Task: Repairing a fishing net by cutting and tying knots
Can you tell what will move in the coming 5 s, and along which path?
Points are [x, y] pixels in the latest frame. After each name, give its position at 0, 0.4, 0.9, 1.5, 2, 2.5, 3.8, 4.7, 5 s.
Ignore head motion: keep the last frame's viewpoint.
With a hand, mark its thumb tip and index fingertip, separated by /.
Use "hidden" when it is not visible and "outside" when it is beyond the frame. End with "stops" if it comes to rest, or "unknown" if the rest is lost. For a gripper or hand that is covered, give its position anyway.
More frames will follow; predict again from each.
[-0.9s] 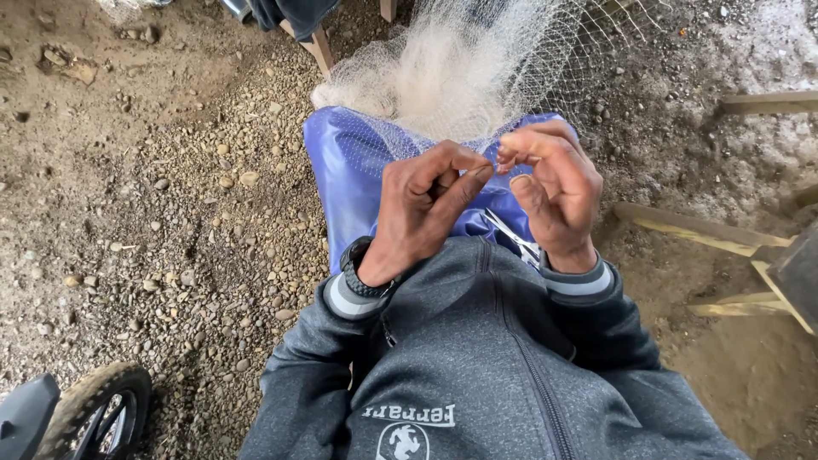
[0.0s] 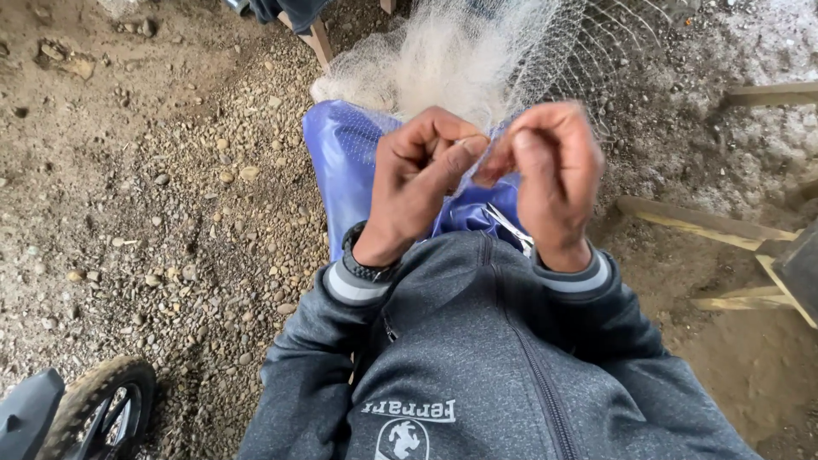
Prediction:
left hand: [487, 148]/[486, 146] [479, 146]/[476, 142] [483, 146]/[483, 143] [484, 154]/[484, 149] [484, 158]/[485, 154] [501, 172]/[501, 169] [495, 168]/[494, 170] [495, 154]/[491, 145] [492, 155]/[490, 144]
right hand: [524, 130]/[514, 133] [526, 137]/[509, 129] [525, 119]/[502, 136] [497, 157]/[495, 155] [521, 147]/[497, 152] [517, 147]/[513, 145] [514, 147]/[505, 151] [534, 139]/[527, 144] [513, 154]/[512, 148]

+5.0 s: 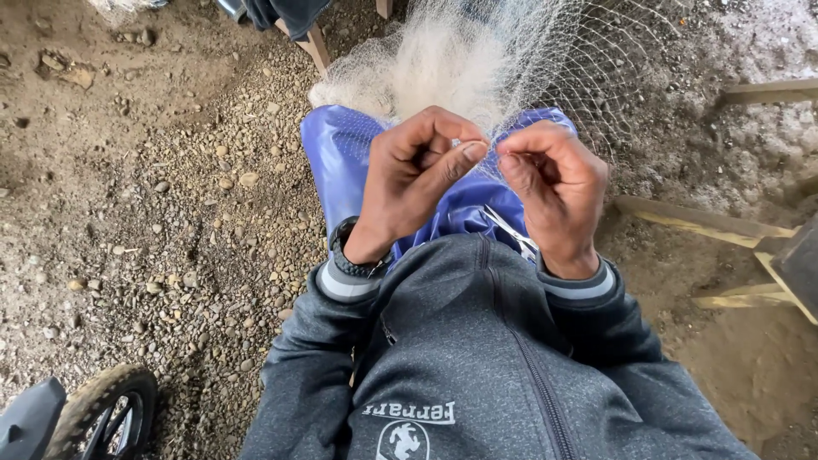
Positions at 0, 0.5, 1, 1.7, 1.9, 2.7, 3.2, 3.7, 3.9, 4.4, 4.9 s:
left hand: [486, 155]/[483, 145] [491, 164]/[488, 153] [486, 169]/[486, 166] [482, 167]/[478, 130] [486, 166]/[480, 150] [485, 172]/[480, 169] [488, 166]/[483, 137] [488, 160]/[477, 159] [487, 161]/[479, 162] [485, 160]/[476, 160] [491, 163]/[485, 162]
right hand: [507, 154]/[506, 148] [502, 165]/[501, 164] [492, 182]/[493, 181] [504, 156]/[502, 155] [505, 155]/[501, 153] [491, 181]/[491, 182] [499, 159]/[494, 159] [495, 157]/[493, 149] [495, 159]/[492, 160] [490, 169]/[490, 172] [502, 171]/[496, 169]

